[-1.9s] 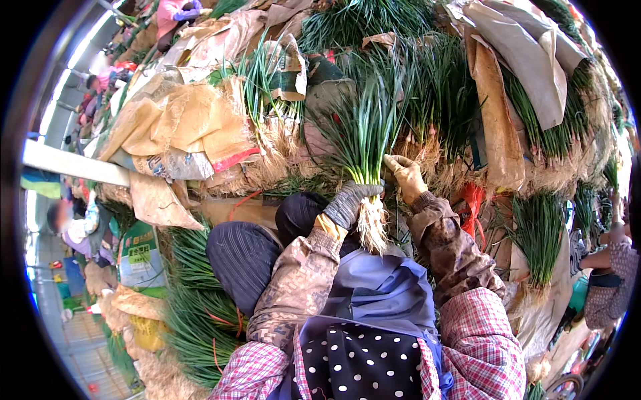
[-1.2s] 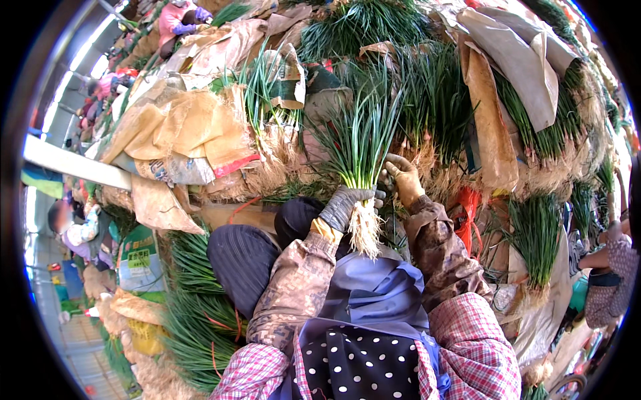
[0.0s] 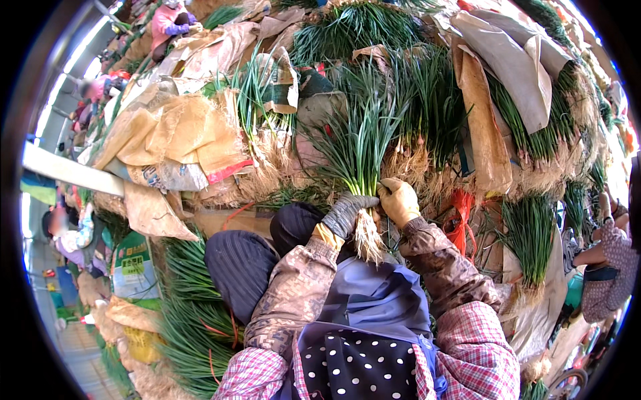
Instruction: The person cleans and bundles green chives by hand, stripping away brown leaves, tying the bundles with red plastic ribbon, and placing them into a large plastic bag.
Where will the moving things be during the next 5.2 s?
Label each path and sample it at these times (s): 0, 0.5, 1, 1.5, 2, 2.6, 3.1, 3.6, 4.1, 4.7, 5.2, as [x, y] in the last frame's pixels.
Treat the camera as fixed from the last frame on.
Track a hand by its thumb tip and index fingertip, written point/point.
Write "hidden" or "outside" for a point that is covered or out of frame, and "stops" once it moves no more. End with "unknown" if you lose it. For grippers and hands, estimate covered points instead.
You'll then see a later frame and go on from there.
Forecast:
bunch of green chives: [362, 170] [346, 162] [347, 162] [347, 164] [352, 167] [341, 163] [348, 169] [328, 162] [332, 157] [341, 162] [341, 161]
left hand: [377, 200]/[378, 199] [362, 181]/[368, 173] [365, 187]/[368, 176] [368, 189]/[370, 180] [369, 190]/[370, 187] [365, 187]/[370, 177] [367, 191]/[371, 186] [351, 183]/[354, 171] [355, 176]/[356, 167] [363, 184]/[365, 178] [360, 183]/[366, 172]
right hand: [381, 183]/[381, 183] [398, 169]/[409, 171] [407, 244]/[411, 239] [391, 174]/[397, 180] [373, 172]/[379, 171] [392, 174]/[401, 175] [377, 198]/[375, 196] [369, 173]/[365, 175] [371, 137]/[380, 129] [377, 176]/[376, 178] [407, 156]/[416, 154]

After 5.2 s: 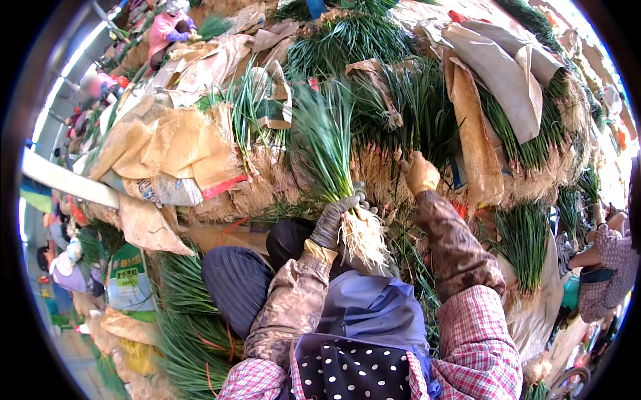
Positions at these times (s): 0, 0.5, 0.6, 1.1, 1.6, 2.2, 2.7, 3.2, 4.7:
bunch of green chives: [334, 178] [353, 183] [356, 184] [349, 181] [340, 178] [353, 183] [350, 182] [354, 185] [356, 186]
left hand: [353, 200]/[358, 189] [367, 209]/[376, 201] [368, 207]/[377, 199] [366, 206]/[371, 191] [358, 202]/[364, 183] [368, 208]/[374, 195] [364, 205]/[369, 200] [367, 211]/[371, 202] [367, 212]/[375, 214]
right hand: [399, 170]/[408, 168] [381, 231]/[380, 226] [385, 231]/[384, 223] [402, 170]/[406, 169] [407, 172]/[415, 167] [394, 201]/[391, 204] [372, 177]/[366, 188] [374, 180]/[374, 183] [389, 203]/[381, 201]

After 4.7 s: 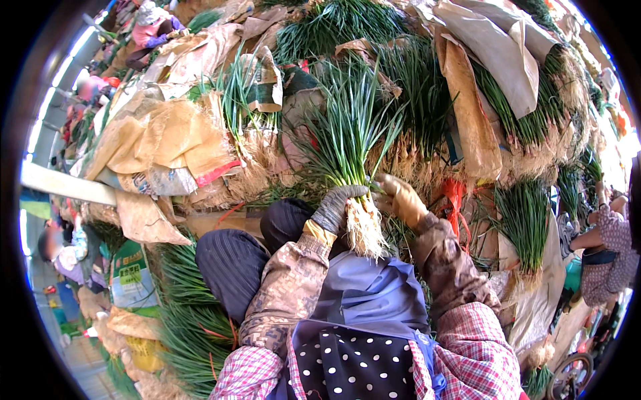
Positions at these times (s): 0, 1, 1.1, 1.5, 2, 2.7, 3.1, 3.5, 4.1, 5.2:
bunch of green chives: [350, 164] [345, 165] [341, 166] [357, 169] [327, 155] [347, 166] [349, 164] [350, 166] [342, 161] [337, 155]
left hand: [362, 190]/[371, 192] [359, 193]/[362, 189] [362, 192]/[364, 189] [368, 200]/[371, 194] [354, 178]/[360, 164] [363, 190]/[372, 194] [361, 190]/[369, 188] [364, 194]/[367, 194] [355, 189]/[361, 178] [353, 184]/[360, 168]
right hand: [384, 180]/[377, 179] [400, 184]/[396, 182] [384, 190]/[390, 189] [403, 186]/[402, 182] [409, 150]/[420, 144] [379, 156]/[376, 165] [379, 170]/[381, 170] [371, 158]/[371, 164] [392, 188]/[395, 184] [407, 122]/[414, 122]

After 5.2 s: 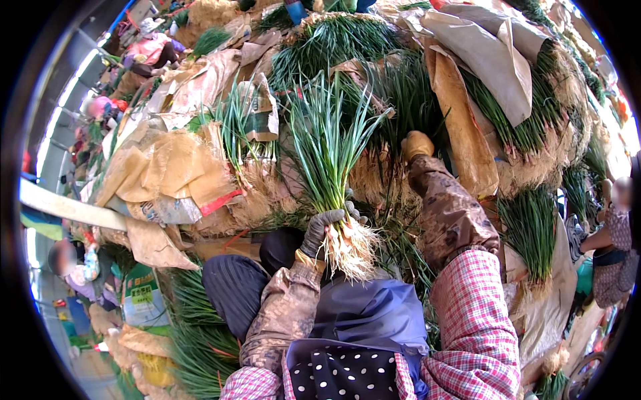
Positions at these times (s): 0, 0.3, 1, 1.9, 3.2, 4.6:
bunch of green chives: [327, 185] [328, 183] [325, 184] [341, 194] [327, 168] [419, 187]
left hand: [342, 213]/[350, 195] [341, 213]/[350, 196] [338, 216]/[348, 198] [356, 217]/[365, 209] [331, 186]/[351, 172] [419, 237]/[409, 204]
right hand: [401, 142]/[409, 141] [404, 140]/[410, 141] [395, 137]/[403, 138] [363, 189]/[364, 185] [344, 259]/[357, 218] [415, 223]/[418, 208]

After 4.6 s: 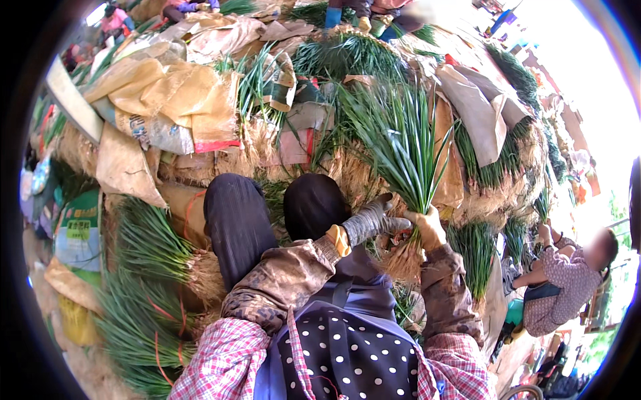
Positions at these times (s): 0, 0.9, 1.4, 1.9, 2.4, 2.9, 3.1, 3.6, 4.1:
bunch of green chives: [413, 185] [221, 148] [248, 198] [237, 220] [225, 218] [228, 247] [193, 252] [132, 225] [169, 245]
left hand: [404, 222]/[395, 199] [229, 160]/[249, 123] [261, 254]/[291, 223] [258, 258]/[281, 231] [255, 261]/[280, 235] [263, 262]/[286, 233] [248, 260]/[270, 225] [141, 216]/[147, 206] [172, 243]/[177, 241]
right hand: [404, 211]/[405, 201] [373, 239]/[364, 239] [343, 170]/[327, 150] [281, 153]/[278, 142] [287, 98]/[284, 95] [312, 91]/[307, 91] [342, 77]/[339, 80] [220, 251]/[225, 254] [259, 216]/[257, 226]

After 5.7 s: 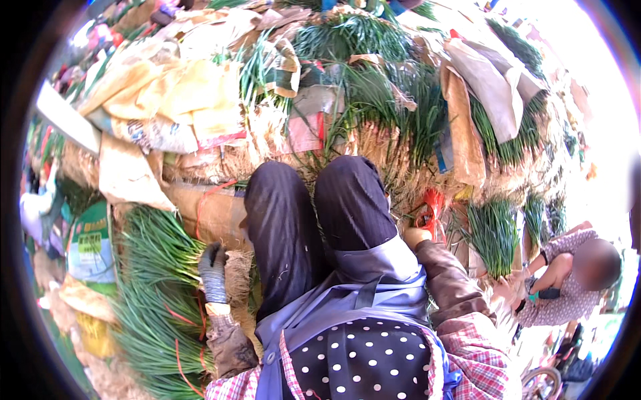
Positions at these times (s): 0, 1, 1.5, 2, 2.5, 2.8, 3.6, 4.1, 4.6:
clump of untrimmed chives: [373, 115] [373, 115] [373, 115] [369, 119] [384, 113] [380, 111] [388, 113] stops
left hand: [221, 250]/[219, 243] [351, 147]/[350, 143] [346, 153]/[346, 148] stops
right hand: [402, 233]/[404, 229] [394, 150]/[394, 133] [362, 145]/[368, 129] [367, 150]/[373, 140] [376, 145]/[379, 145] [372, 138]/[373, 142] [370, 156]/[376, 156] [368, 175]/[371, 172] [362, 182]/[361, 180]

